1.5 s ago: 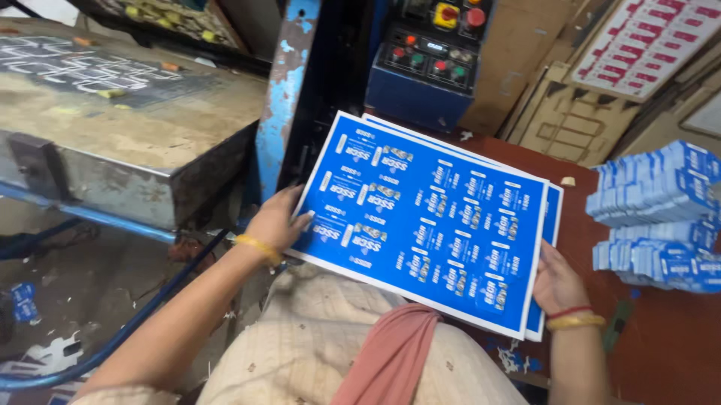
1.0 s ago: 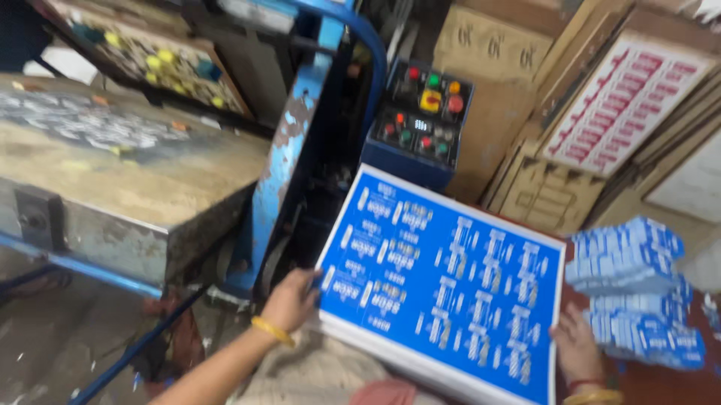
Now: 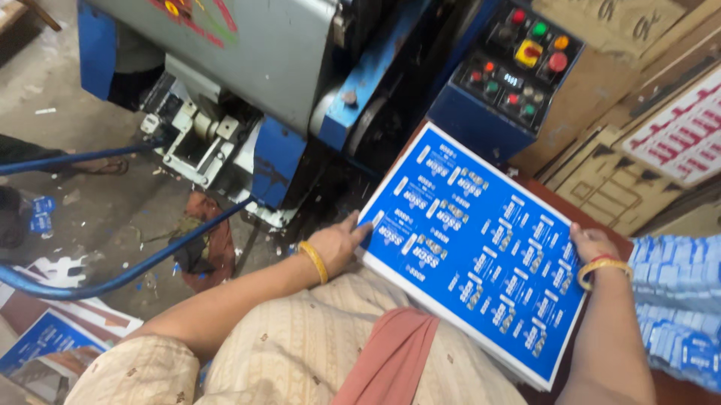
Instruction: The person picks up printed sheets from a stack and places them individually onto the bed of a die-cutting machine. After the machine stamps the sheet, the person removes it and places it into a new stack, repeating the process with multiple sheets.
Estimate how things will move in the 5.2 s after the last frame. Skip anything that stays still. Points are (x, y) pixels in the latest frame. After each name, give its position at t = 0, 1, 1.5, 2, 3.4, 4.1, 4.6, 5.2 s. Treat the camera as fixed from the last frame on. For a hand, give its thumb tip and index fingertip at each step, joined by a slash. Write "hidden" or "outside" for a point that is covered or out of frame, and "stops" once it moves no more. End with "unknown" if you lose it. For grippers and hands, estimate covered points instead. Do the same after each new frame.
blue printed sheet: (473, 247) (502, 241) (476, 242) stops
blue printed sheet: hidden hidden (190, 44) hidden outside outside hidden hidden
left hand: (356, 263)/(368, 222) (378, 239)/(393, 209) (364, 241)/(375, 216) (347, 236)/(360, 213) (163, 245)/(163, 230) (138, 285)/(137, 269) (116, 239)/(117, 214) (206, 163)/(202, 143)
right hand: (572, 221)/(586, 228) (617, 314)/(684, 304) (485, 247)/(522, 224) (405, 210)/(426, 178) outside outside outside (284, 55)/(287, 36)

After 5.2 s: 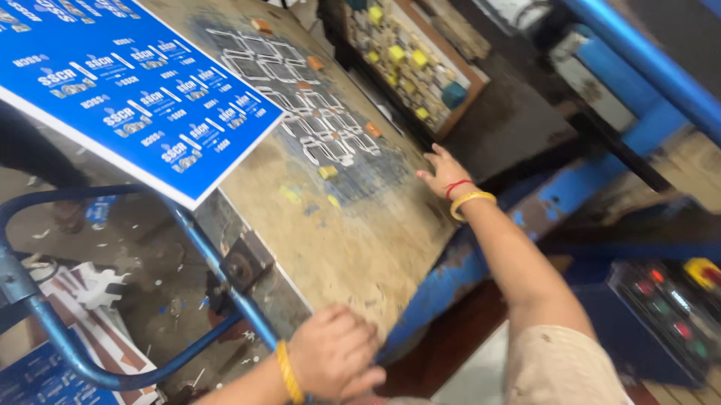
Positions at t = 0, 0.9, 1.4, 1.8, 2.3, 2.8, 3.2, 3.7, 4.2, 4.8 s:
blue printed sheet: hidden (381, 73) (506, 249) outside outside outside outside stops
left hand: (374, 365)/(374, 337) (359, 360)/(361, 349) (411, 307)/(382, 244) (487, 403)/(494, 343) outside outside outside outside outside outside/(239, 404)
right hand: (420, 174)/(427, 154) (405, 94)/(410, 69) unknown

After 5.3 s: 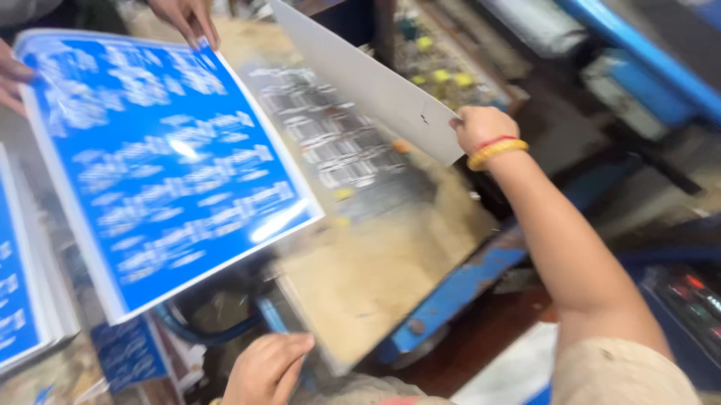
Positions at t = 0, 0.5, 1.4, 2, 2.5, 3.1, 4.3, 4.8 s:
blue printed sheet: (372, 84) outside outside (554, 344) (554, 344) hidden hidden hidden
blue printed sheet: (169, 169) (169, 169) hidden hidden (365, 107) outside (566, 388) (566, 388)
blue printed sheet: (13, 281) (13, 281) (13, 281) (13, 281) (13, 281) (13, 281) hidden (327, 70)
left hand: (300, 361)/(308, 343) outside/(557, 404) outside (291, 328)/(296, 314) (324, 333)/(329, 309) outside (286, 315)/(292, 303) (269, 352)/(274, 333)
right hand: (455, 127)/(462, 127) outside outside (526, 136)/(532, 117) (463, 139)/(460, 132) outside (575, 157)/(574, 159) (392, 113)/(402, 114)

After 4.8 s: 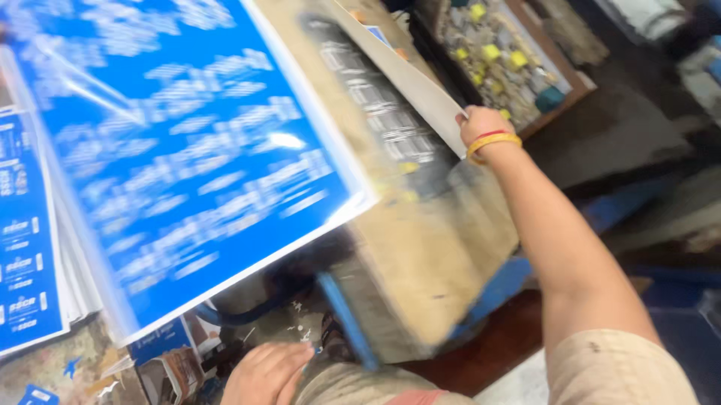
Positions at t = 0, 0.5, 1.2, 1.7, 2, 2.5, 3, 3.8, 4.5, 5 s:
blue printed sheet: (406, 73) outside outside outside outside outside outside hidden hidden hidden
blue printed sheet: (180, 146) (180, 146) hidden hidden hidden (434, 47) outside outside outside hidden
blue printed sheet: (25, 247) (25, 247) (25, 247) (25, 247) (25, 247) (25, 247) (25, 247) hidden hidden (431, 72)
left hand: (298, 374)/(304, 356) (550, 394)/(594, 395) outside (406, 340)/(415, 326) (298, 326)/(304, 312) (302, 337)/(311, 324) (551, 389)/(585, 389) outside/(520, 402) (317, 337)/(322, 322) (307, 373)/(313, 358)
right hand: (457, 117)/(465, 117) outside outside outside (621, 175)/(626, 166) (493, 101)/(498, 102) outside outside (659, 182)/(665, 173) (485, 112)/(492, 108)

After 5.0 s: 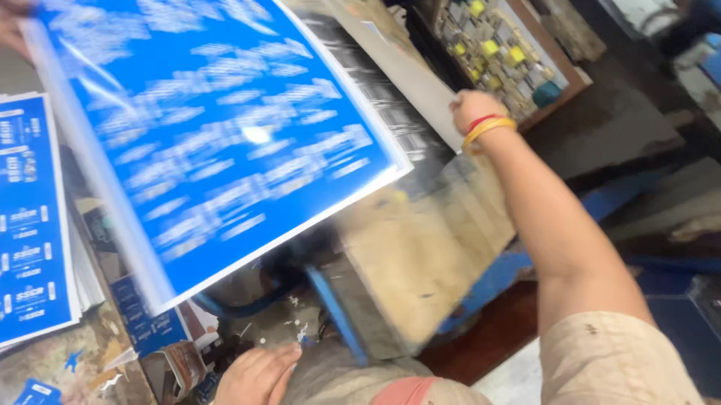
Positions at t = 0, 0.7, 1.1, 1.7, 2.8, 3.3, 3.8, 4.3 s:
blue printed sheet: (400, 73) outside outside outside outside hidden hidden hidden
blue printed sheet: (214, 129) (214, 129) hidden hidden outside outside outside outside
left hand: (290, 371)/(294, 355) outside outside/(501, 387) (371, 312)/(378, 299) (391, 269)/(406, 246) outside (466, 403)/(491, 379) (328, 319)/(334, 300)
right hand: (453, 108)/(460, 104) outside outside outside/(693, 399) (716, 246)/(711, 232) outside outside (652, 258)/(656, 249)

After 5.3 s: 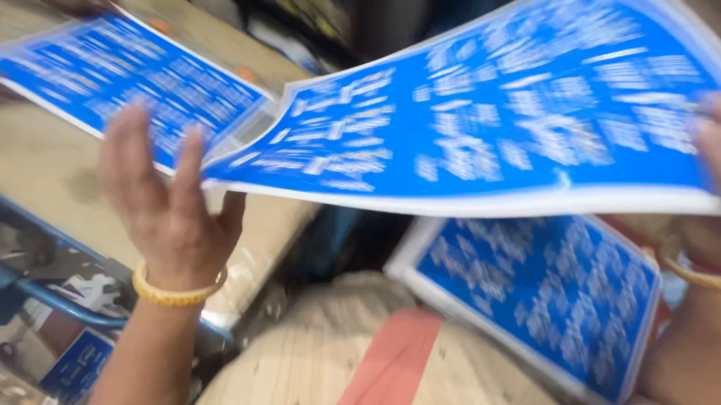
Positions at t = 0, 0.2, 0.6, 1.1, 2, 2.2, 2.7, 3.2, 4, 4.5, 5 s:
blue printed sheet: (484, 129) (609, 233) (552, 271) (535, 283) (535, 283) (535, 283) hidden hidden hidden hidden hidden
blue printed sheet: (135, 84) (135, 84) hidden hidden (167, 16) (104, 11) (630, 289) (551, 254) (449, 215) stops
blue printed sheet: hidden hidden hidden hidden outside outside outside hidden hidden (119, 32) (520, 233)
left hand: (239, 168)/(210, 140) (420, 247)/(448, 233) (423, 290)/(433, 264) (327, 276)/(329, 251) (217, 324)/(210, 308) (199, 297)/(194, 275) (446, 281)/(471, 264) (412, 285)/(417, 257) (203, 315)/(201, 304) (193, 323)/(186, 307) (319, 239)/(328, 219)

